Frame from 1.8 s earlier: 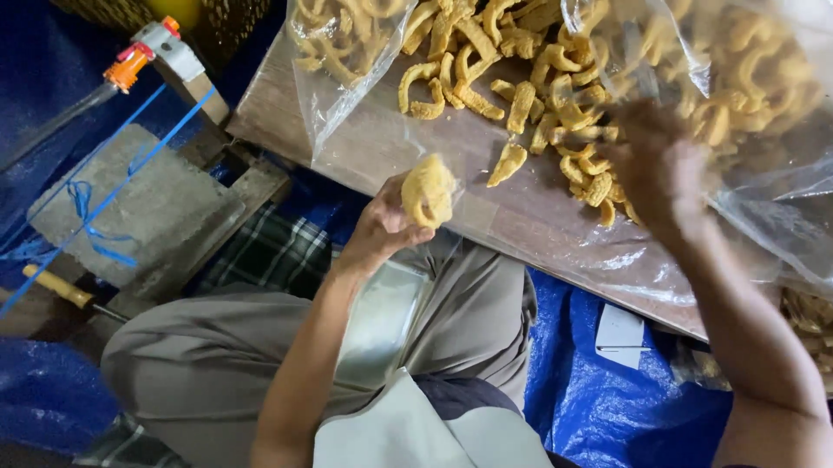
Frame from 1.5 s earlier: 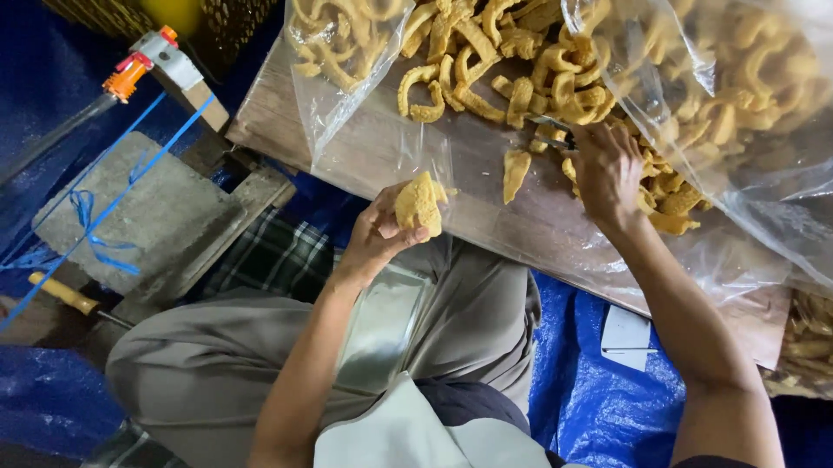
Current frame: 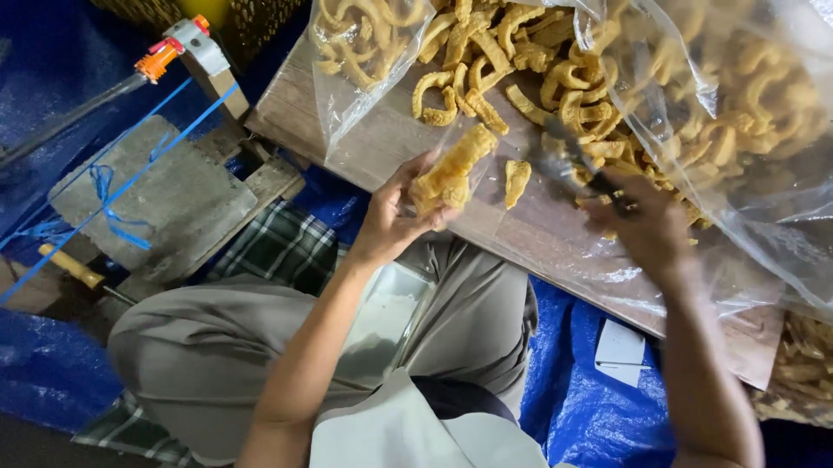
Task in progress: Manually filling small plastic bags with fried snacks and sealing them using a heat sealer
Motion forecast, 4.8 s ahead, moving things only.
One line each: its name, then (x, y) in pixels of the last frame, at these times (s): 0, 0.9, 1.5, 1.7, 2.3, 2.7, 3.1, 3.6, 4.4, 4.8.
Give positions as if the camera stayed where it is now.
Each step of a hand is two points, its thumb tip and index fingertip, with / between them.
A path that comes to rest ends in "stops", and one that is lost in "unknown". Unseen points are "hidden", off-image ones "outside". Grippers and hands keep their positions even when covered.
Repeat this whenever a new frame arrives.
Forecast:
metal tongs: (583, 162) (511, 160) stops
small clear plastic bag: (452, 172) (347, 212) (239, 232) (222, 234) (169, 246) (99, 216) (124, 220) (117, 212) (168, 233) hidden
left hand: (451, 214)/(437, 156) (343, 218)/(319, 153) (211, 208)/(214, 207) (161, 198)/(181, 201) (90, 221)/(98, 214) (58, 224)/(51, 213) (42, 204)/(38, 227) (29, 202)/(29, 236) (84, 232)/(90, 243) (380, 295)/(373, 269)
right hand: (591, 206)/(602, 170) (363, 173)/(359, 168) (246, 186)/(250, 195) (240, 168)/(239, 187) (163, 170)/(151, 172) (126, 178)/(112, 175) (110, 158)/(127, 160) (99, 147)/(112, 150) (150, 178)/(158, 182) outside

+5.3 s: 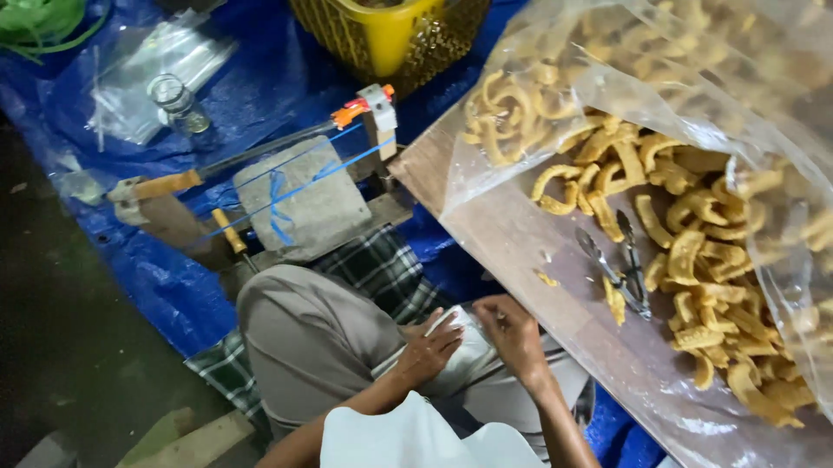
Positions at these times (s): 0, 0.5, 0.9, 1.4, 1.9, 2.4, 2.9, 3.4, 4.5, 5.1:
metal tongs: (620, 266) (620, 266) (620, 266) (632, 257) (635, 248) (791, 262) (725, 267) (744, 246) (810, 194) (727, 260)
small clear plastic bag: (466, 338) (470, 342) (525, 333) (493, 283) (490, 288) (521, 257) (544, 266) (539, 256) (566, 246) (589, 265)
left hand: (456, 344)/(461, 334) (463, 361)/(465, 351) (485, 334)/(486, 331) (464, 299)/(462, 287) (479, 295)/(490, 286) (504, 260)/(519, 255) (527, 277)/(538, 279) (508, 269)/(530, 271) (537, 255)/(545, 253) (555, 256)/(573, 255)
right hand: (479, 314)/(475, 305) (484, 356)/(487, 344) (583, 335)/(585, 337) (623, 283)/(672, 259) (639, 269)/(658, 255) (830, 285)/outside (796, 276)/(791, 263) (774, 260)/(778, 228) (806, 216)/outside (739, 292)/(756, 244)

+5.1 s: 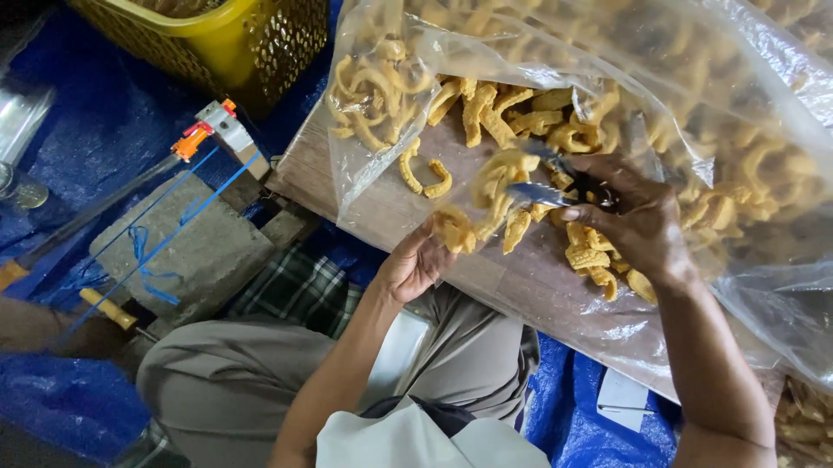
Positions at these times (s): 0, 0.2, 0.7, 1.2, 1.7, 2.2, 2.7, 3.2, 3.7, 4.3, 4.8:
metal tongs: (562, 182) (582, 179) (519, 186) (493, 188) stops
small clear plastic bag: (462, 224) (467, 224) (443, 200) (450, 194) (344, 237) (224, 280) (125, 269) (110, 252) (116, 246) (116, 248) hidden
left hand: (428, 226)/(446, 219) (426, 233)/(446, 218) (402, 214)/(421, 191) (421, 204)/(436, 171) (327, 214)/(327, 187) (140, 256)/(166, 250) (68, 271)/(73, 256) (63, 253)/(58, 261) (41, 247)/(42, 282) (49, 252)/(49, 285) (374, 328)/(367, 299)
right hand: (569, 212)/(571, 162) (594, 215)/(590, 162) (500, 202)/(525, 172) (510, 175)/(495, 157) (383, 185)/(379, 187) (241, 212)/(243, 223) (147, 225)/(125, 216) (122, 215)/(132, 214) (118, 195)/(125, 197) (129, 200)/(131, 204) outside

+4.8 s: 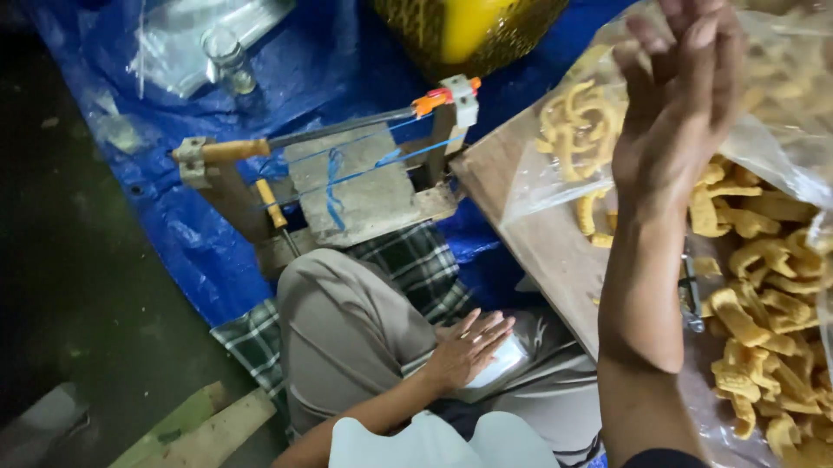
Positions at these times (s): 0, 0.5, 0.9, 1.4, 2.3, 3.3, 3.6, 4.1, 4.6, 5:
metal tongs: (690, 289) (690, 289) (690, 289) (690, 289) (691, 287) (815, 278) (831, 294) outside outside outside
small clear plastic bag: hidden (499, 347) (514, 354) (567, 349) (506, 271) (597, 271) (650, 275) (664, 263) (680, 259) (683, 252)
left hand: (497, 355)/(507, 327) (490, 360)/(493, 357) (491, 371)/(488, 344) (507, 346)/(514, 337) (493, 288)/(500, 284) (570, 274)/(576, 276) (613, 279)/(621, 280) (624, 277)/(637, 273) (636, 275)/(646, 276) (636, 270)/(650, 270)
right hand: (684, 39)/(671, 11) (503, 354)/(505, 336) (529, 373)/(534, 372) (634, 367)/(626, 355) (675, 296)/(726, 283) (804, 315)/(825, 301) (831, 327)/outside outside outside outside

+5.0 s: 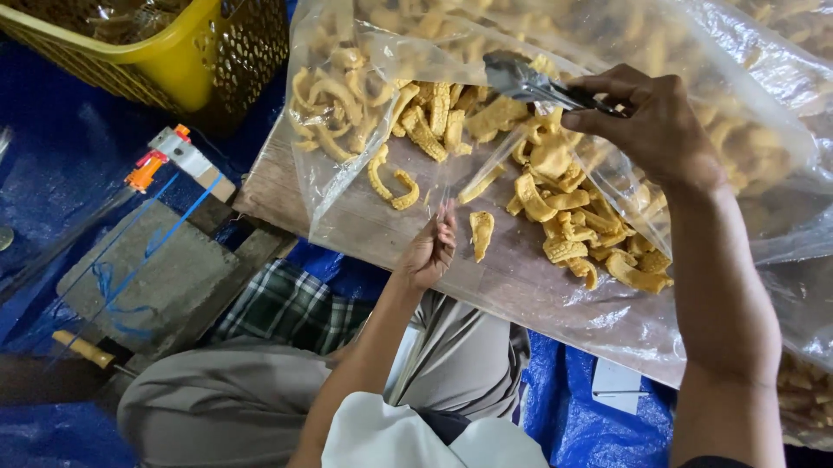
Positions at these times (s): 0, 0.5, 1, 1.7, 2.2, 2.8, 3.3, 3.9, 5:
metal tongs: (547, 88) (568, 124) (499, 163) (581, 166) (523, 158) (551, 266) (543, 251) (549, 208) (551, 223)
small clear plastic bag: (462, 175) (464, 180) (409, 183) (440, 208) (465, 211) (446, 218) (433, 221) (455, 230) (441, 242)
left hand: (437, 213)/(451, 204) (431, 215)/(441, 206) (388, 221)/(399, 210) (409, 233)/(415, 233) (423, 241)/(432, 238) (415, 249)/(428, 247) (403, 258)/(412, 248) (405, 252)/(430, 248) (447, 281)/(448, 239)
right hand: (567, 127)/(566, 92) (577, 166)/(583, 135) (505, 175)/(510, 153) (629, 179)/(599, 163) (572, 175)/(546, 146) (560, 294)/(572, 266) (557, 270)/(562, 248) (595, 207)/(593, 197) (561, 240)/(567, 217)

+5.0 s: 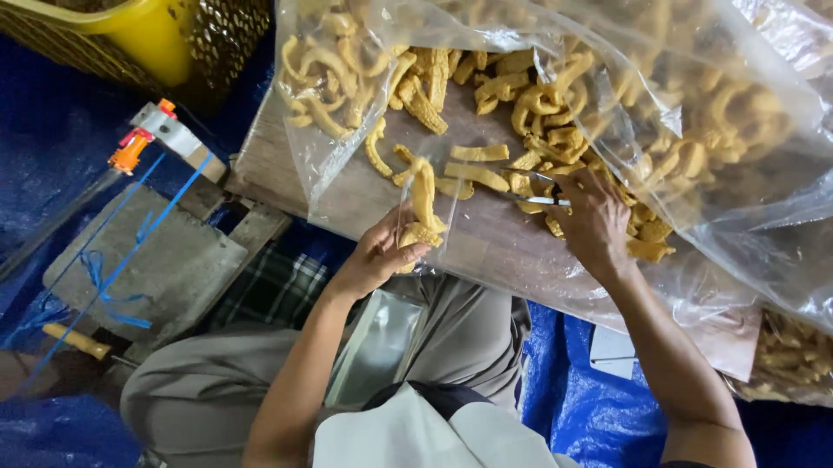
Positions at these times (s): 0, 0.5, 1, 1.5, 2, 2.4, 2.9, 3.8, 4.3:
metal tongs: (540, 189) (600, 124) (521, 167) (546, 165) (479, 195) (576, 164) (534, 176) (472, 193) (472, 193)
small clear plastic bag: (423, 211) (434, 183) (413, 192) (431, 204) (419, 219) (412, 185) (413, 200) (222, 265) (57, 278)
left hand: (431, 253)/(431, 207) (430, 217)/(420, 170) (422, 234)/(415, 185) (424, 243)/(422, 197) (428, 250)/(436, 200) (409, 226)/(398, 169) (416, 240)/(399, 176) (150, 237)/(155, 223) (15, 288)/(3, 280)
right hand: (550, 206)/(556, 181) (625, 134)/(647, 113) (547, 179)/(547, 159) (589, 153)/(604, 146) (527, 192)/(516, 171) (565, 192)/(599, 150) (448, 166)/(438, 171) (239, 194)/(230, 193) (77, 243)/(67, 241)

